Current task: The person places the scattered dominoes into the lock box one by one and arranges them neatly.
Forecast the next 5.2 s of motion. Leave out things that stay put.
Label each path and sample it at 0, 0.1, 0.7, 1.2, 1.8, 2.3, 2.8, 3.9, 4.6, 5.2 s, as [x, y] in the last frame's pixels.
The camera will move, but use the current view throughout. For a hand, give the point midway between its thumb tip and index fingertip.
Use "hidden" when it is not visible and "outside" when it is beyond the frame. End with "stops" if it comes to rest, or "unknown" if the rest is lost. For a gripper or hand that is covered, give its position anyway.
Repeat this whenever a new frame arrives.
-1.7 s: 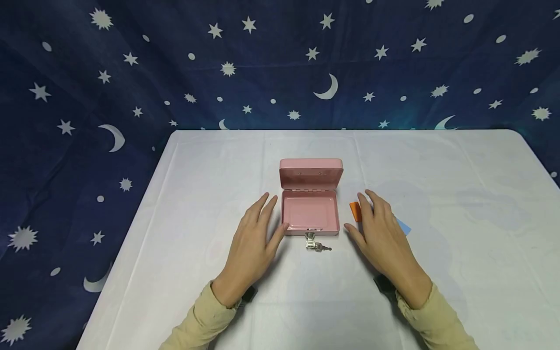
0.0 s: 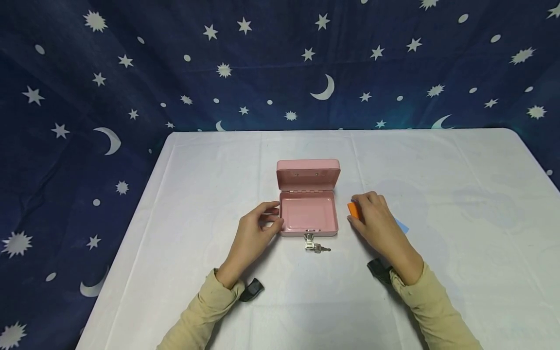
orange domino: [353, 211] [353, 211] [353, 211] [351, 212] [351, 212] [348, 208] [342, 205] [320, 205] [312, 207] [309, 209]
right hand: [355, 209] [355, 209] [354, 211] [353, 213] [354, 211] [351, 208] [342, 206] [319, 205] [311, 208] [308, 208]

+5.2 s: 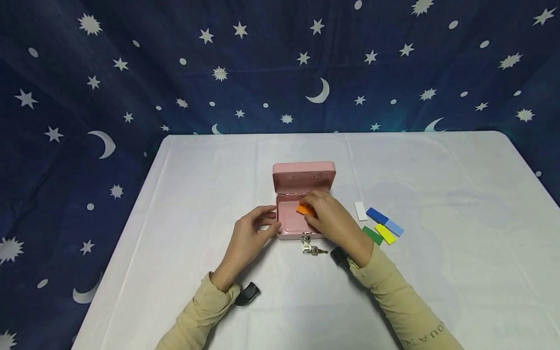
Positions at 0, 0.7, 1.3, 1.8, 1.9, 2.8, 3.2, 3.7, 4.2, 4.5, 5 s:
right hand: [305, 210] [306, 210] [313, 207] [322, 205] [324, 204] [343, 201] [348, 201] [354, 201] [357, 203] stops

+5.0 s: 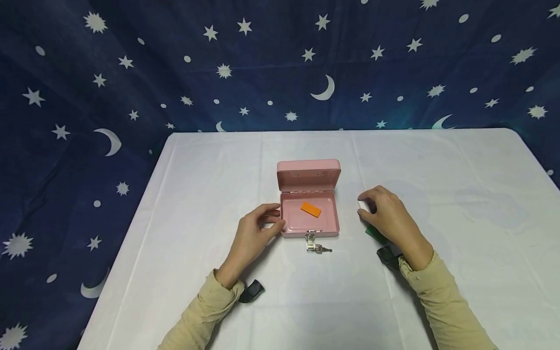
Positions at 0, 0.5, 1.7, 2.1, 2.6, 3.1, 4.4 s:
white domino: [364, 206] [363, 207] [353, 205] [345, 205] [338, 204] [331, 205] [317, 205]
right hand: [363, 206] [364, 208] [352, 205] [346, 206] [336, 204] [327, 205] [317, 205]

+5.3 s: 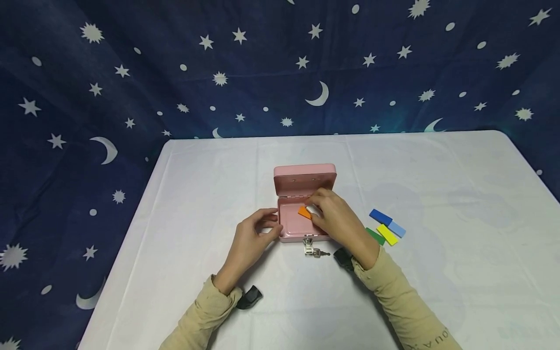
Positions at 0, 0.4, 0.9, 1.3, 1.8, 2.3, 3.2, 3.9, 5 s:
right hand: [312, 210] [312, 211] [316, 207] [321, 207] [327, 204] [339, 203] [357, 206] [365, 209] [375, 214]

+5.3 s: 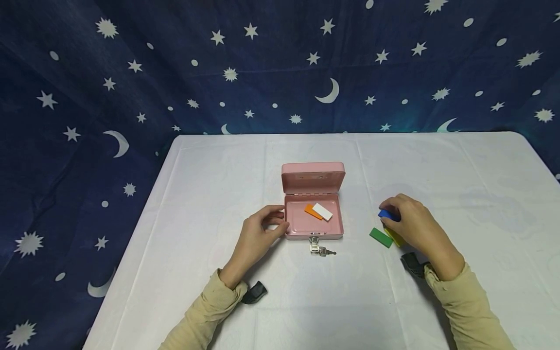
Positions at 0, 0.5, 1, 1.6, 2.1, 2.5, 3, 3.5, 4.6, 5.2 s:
dark blue domino: [388, 215] [384, 215] [375, 213] [358, 212] [348, 212] [341, 213] [333, 213] [329, 215] [322, 230] [327, 230]
right hand: [384, 216] [380, 215] [371, 212] [354, 212] [344, 212] [337, 213] [330, 212] [324, 214] [321, 217] [330, 217]

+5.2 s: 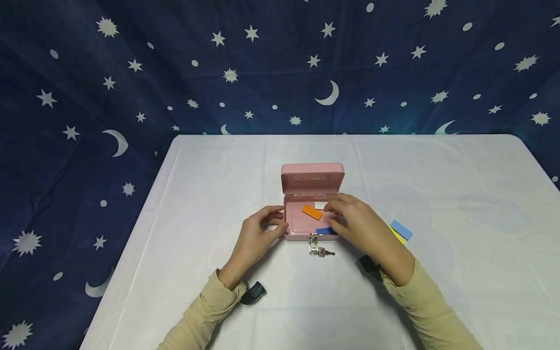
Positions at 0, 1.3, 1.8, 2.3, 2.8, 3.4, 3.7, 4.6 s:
green domino: [381, 236] [381, 236] [381, 236] [381, 236] [379, 235] [377, 234] [373, 231] [360, 219]
right hand: [330, 218] [365, 221] [369, 227] [372, 232] [373, 235] [371, 236] [367, 233] [352, 220]

